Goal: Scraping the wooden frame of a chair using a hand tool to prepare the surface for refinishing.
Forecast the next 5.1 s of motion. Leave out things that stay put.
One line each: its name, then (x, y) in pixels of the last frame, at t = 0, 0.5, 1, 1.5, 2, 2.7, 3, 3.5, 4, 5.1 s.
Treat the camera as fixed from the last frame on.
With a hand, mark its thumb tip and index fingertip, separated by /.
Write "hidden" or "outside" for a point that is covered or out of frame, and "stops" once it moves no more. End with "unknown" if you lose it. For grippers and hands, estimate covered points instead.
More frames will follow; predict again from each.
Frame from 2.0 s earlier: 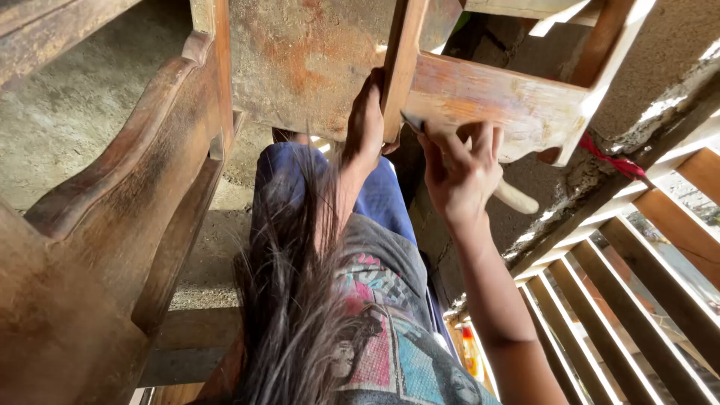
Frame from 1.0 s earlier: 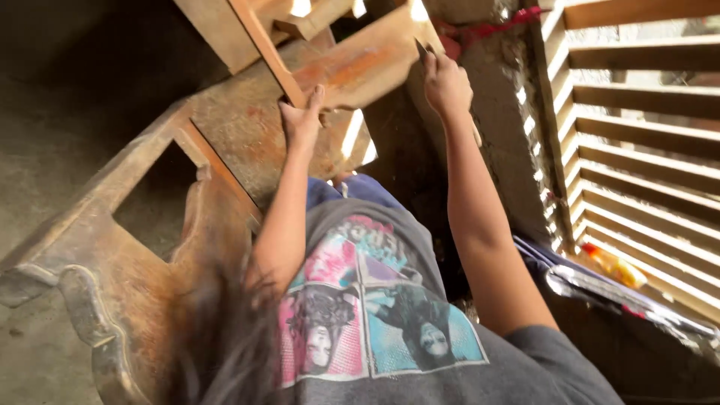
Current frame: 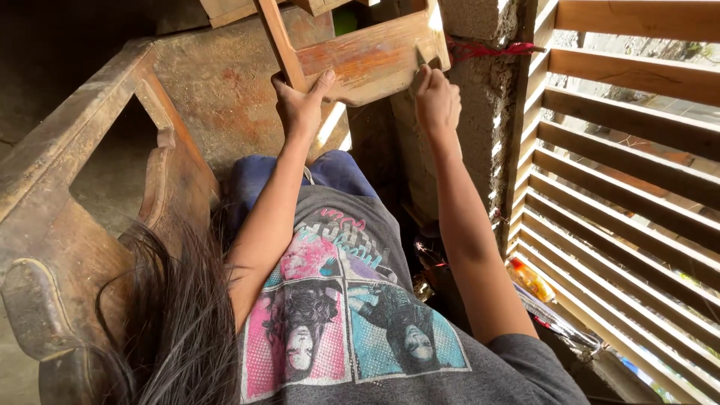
small wooden chair: (354, 47) (355, 47) (360, 37) outside outside outside outside outside outside outside
scraping knife with pale handle: (436, 92) (422, 99) (430, 102) (427, 120) (417, 132) (418, 132) (418, 132) (414, 133) (414, 123) (444, 112)
left hand: (332, 73)/(300, 77) (332, 71)/(302, 76) (333, 69)/(292, 71) (324, 65)/(288, 69) (330, 55)/(294, 60) (322, 56)/(282, 62) (323, 55)/(283, 60) (318, 45)/(280, 52) (317, 44)/(281, 51) (316, 37)/(279, 45)
right hand: (428, 67)/(424, 91) (411, 72)/(414, 92) (420, 73)/(419, 98) (413, 76)/(412, 102) (400, 84)/(401, 104) (416, 84)/(411, 103) (413, 81)/(410, 101) (406, 79)/(407, 100) (421, 80)/(411, 100) (416, 69)/(420, 79)

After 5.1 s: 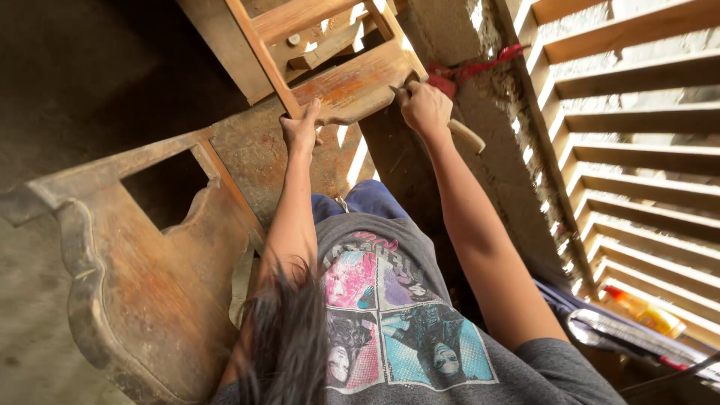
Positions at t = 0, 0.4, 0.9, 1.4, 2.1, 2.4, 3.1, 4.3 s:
small wooden chair: (315, 28) (305, 25) (312, 36) (314, 38) (330, 54) (327, 69) (344, 81) (340, 88)
scraping knife with pale handle: (441, 118) (416, 125) (426, 121) (468, 84) (472, 117) (463, 138) (510, 137) (487, 137)
left hand: (315, 100)/(296, 116) (316, 99)/(301, 116) (316, 100)/(303, 117) (314, 100)/(312, 121) (362, 145)/(354, 160) (330, 137)/(317, 148) (352, 149)/(353, 160) (359, 154)/(356, 160)
right hand: (401, 92)/(409, 100) (382, 99)/(381, 104) (402, 84)/(402, 90) (448, 58)/(469, 62) (440, 81)/(449, 88) (425, 104)/(436, 103) (461, 106)/(473, 114) (445, 108)/(453, 118)

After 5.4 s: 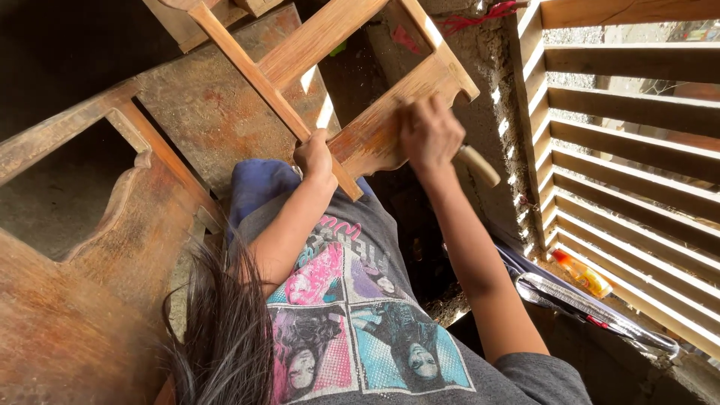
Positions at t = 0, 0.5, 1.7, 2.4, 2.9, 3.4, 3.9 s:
scraping knife with pale handle: (450, 139) (440, 148) (431, 154) (464, 134) (452, 141) (449, 140) (463, 132)
right hand: (406, 105)/(415, 114) (396, 116)/(403, 121) (388, 121)/(391, 125) (420, 98)/(429, 107) (408, 107)/(414, 116) (404, 113)/(414, 116) (419, 92)/(428, 105)

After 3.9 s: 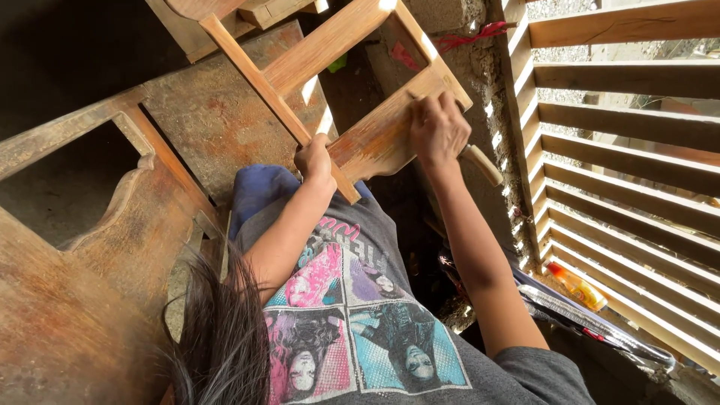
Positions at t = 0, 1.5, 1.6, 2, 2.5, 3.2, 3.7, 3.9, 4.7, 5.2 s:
small wooden chair: (326, 45) outside outside outside outside outside outside outside outside outside
scraping knife with pale handle: (459, 138) (465, 91) (463, 86) (461, 83) (448, 46) (440, 99) (384, 180) (376, 192) (401, 169) (444, 166)
left hand: (332, 140)/(322, 142) (319, 128)/(312, 131) (321, 128)/(313, 131) (308, 132)/(314, 134) (306, 125)/(310, 129) (302, 124)/(306, 127) (306, 104)/(299, 110) (309, 108)/(302, 114) (305, 112)/(301, 118) (318, 118)/(317, 124)
right hand: (416, 101)/(426, 112) (426, 65)/(424, 68) (425, 63)/(426, 65) (429, 59)/(424, 60) (413, 41)/(415, 48) (419, 46)/(419, 53) (423, 136)/(411, 137) (407, 147)/(397, 150) (430, 130)/(420, 136) (470, 127)/(448, 134)

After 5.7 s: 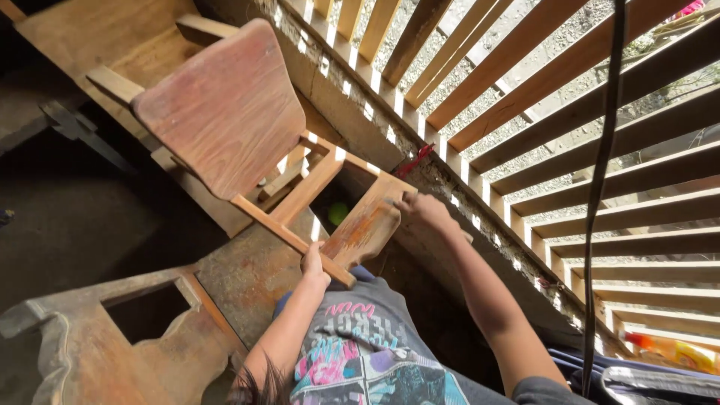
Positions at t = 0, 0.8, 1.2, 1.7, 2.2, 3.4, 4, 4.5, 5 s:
small wooden chair: (276, 163) (290, 177) (309, 191) stops
scraping knife with pale handle: (430, 219) (431, 192) (433, 197) (427, 204) stops
left hand: (321, 240)/(320, 247) (340, 235)/(330, 243) (340, 243)/(328, 257) (342, 246)/(334, 261) stops
right hand: (394, 207)/(404, 215) (391, 192)/(400, 188) (388, 192)/(401, 193) (383, 197)/(394, 202) stops

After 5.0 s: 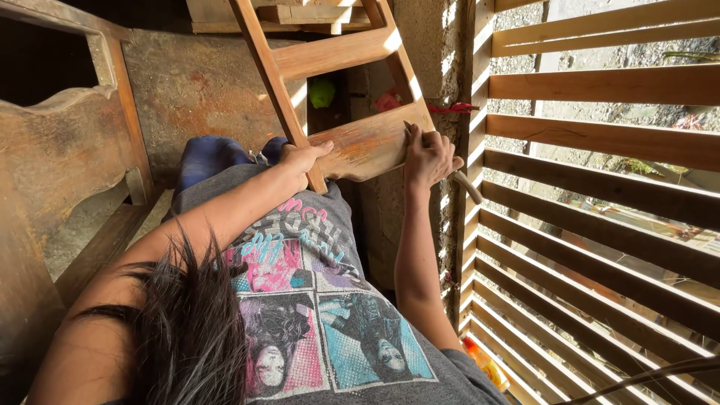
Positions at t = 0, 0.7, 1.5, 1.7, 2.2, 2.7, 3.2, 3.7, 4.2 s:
small wooden chair: (334, 53) (331, 40) outside outside outside outside outside stops
scraping knife with pale handle: (448, 164) (441, 156) (438, 164) (449, 164) (448, 161) (425, 157) (439, 154) (434, 154) (413, 154)
left hand: (335, 143)/(309, 148) (328, 140)/(302, 145) (328, 134)/(305, 136) (321, 137)/(319, 143) (331, 150)/(326, 153) (335, 154)/(312, 150) (332, 153)/(306, 149) (324, 153)/(302, 148) (322, 152)/(302, 147)
right hand: (411, 125)/(418, 138) (397, 119)/(408, 134) (413, 120)/(418, 136) (424, 117)/(426, 135) (422, 111)/(422, 128) (401, 117)/(406, 128) (412, 111)/(416, 125) (410, 113)/(414, 123) (391, 118)/(396, 128)

